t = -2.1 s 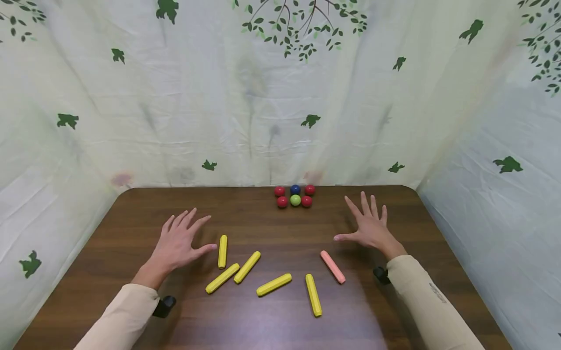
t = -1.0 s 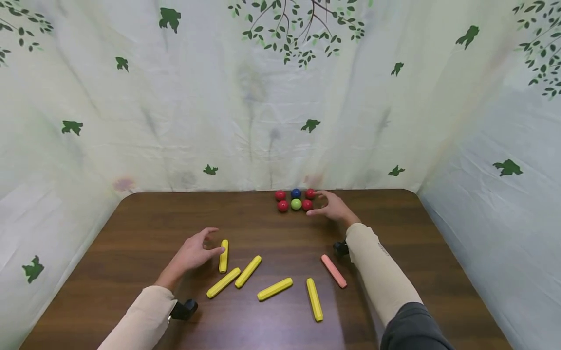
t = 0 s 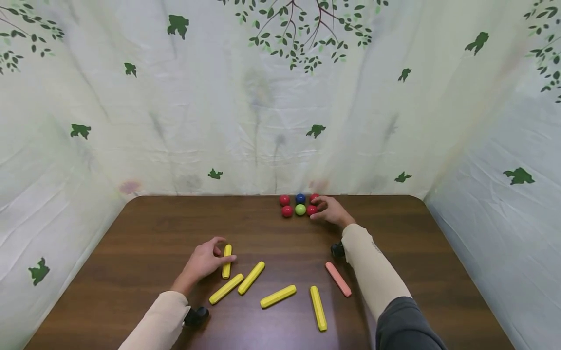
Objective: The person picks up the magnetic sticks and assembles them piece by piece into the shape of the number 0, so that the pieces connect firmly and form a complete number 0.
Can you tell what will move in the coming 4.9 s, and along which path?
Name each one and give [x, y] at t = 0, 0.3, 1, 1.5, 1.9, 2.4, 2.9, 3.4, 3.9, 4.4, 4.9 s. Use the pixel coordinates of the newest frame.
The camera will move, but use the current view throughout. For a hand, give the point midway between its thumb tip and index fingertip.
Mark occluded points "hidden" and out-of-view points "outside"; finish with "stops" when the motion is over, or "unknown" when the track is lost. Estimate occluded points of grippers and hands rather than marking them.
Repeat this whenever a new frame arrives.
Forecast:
yellow magnetic stick: [227, 262] [227, 262] [225, 260] [234, 246] [255, 235] [270, 228] [278, 226] stops
red magnetic ball: [312, 210] [312, 210] [312, 210] [312, 210] [312, 210] [312, 210] [312, 210] [314, 211] [319, 210] [317, 217] [306, 223]
left hand: [222, 250] [223, 252] [222, 254] [232, 242] [251, 233] [266, 228] [275, 227] stops
right hand: [303, 209] [302, 210] [302, 210] [303, 210] [303, 210] [303, 210] [304, 210] [304, 210] [309, 209] [307, 214] [295, 224]

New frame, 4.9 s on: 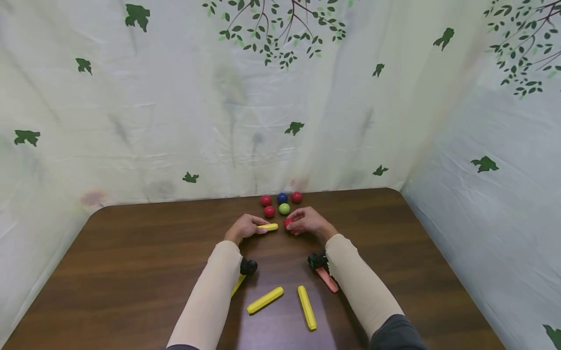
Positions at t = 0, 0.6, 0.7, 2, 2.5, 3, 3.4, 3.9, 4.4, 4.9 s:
left hand: [260, 227] [260, 227] [260, 227] [251, 224] [229, 246] [216, 285] [214, 293] [218, 286] [229, 252] [246, 214]

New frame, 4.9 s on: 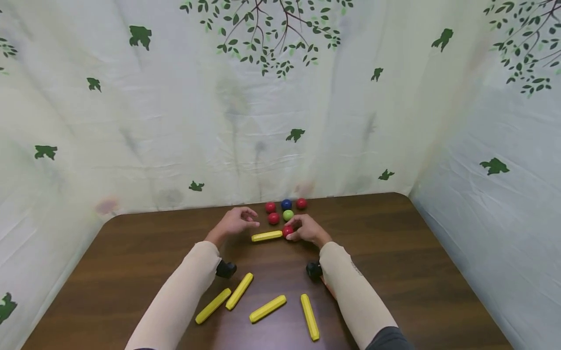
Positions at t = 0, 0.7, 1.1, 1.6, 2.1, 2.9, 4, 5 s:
red magnetic ball: [271, 207] [270, 207] [263, 210] [250, 214] [242, 227] [244, 238] stops
left hand: [250, 221] [264, 208] [259, 212] [246, 216] [237, 229] [238, 238] [227, 243] [213, 301]

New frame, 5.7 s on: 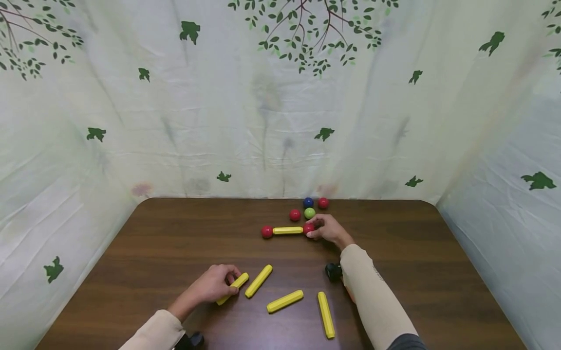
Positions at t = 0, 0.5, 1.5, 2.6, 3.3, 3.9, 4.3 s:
yellow magnetic stick: [232, 289] [240, 273] [260, 254] stops
left hand: [231, 286] [238, 269] [254, 249] [257, 247] [257, 248] [255, 246] [251, 233]

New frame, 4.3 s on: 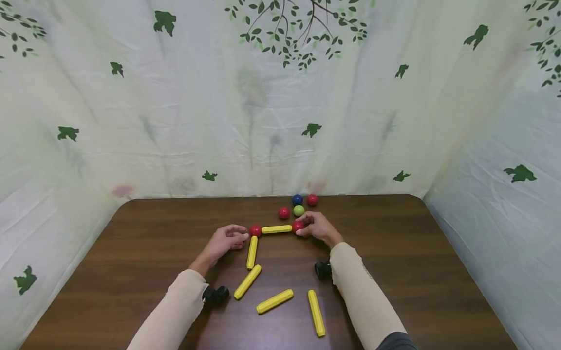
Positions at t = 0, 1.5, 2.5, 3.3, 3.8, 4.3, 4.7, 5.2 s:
red magnetic ball: [312, 199] [312, 199] [312, 199] [312, 199] [313, 202] [300, 219] [263, 256] [244, 270]
left hand: [240, 233] [250, 227] stops
right hand: [289, 228] [289, 227] [301, 211] [302, 199] [303, 202] [288, 221] [252, 260] [234, 272]

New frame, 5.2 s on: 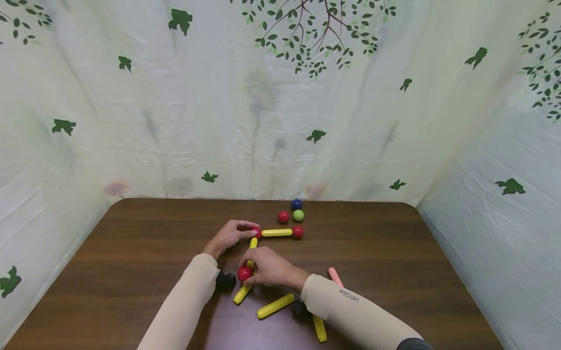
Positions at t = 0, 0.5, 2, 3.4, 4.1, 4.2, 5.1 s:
yellow magnetic stick: [245, 290] [245, 290] [245, 290] [255, 292] [258, 290] [257, 289] [241, 309]
right hand: [235, 276] [235, 277] [236, 281] [252, 290] [251, 293] [250, 292] [235, 310]

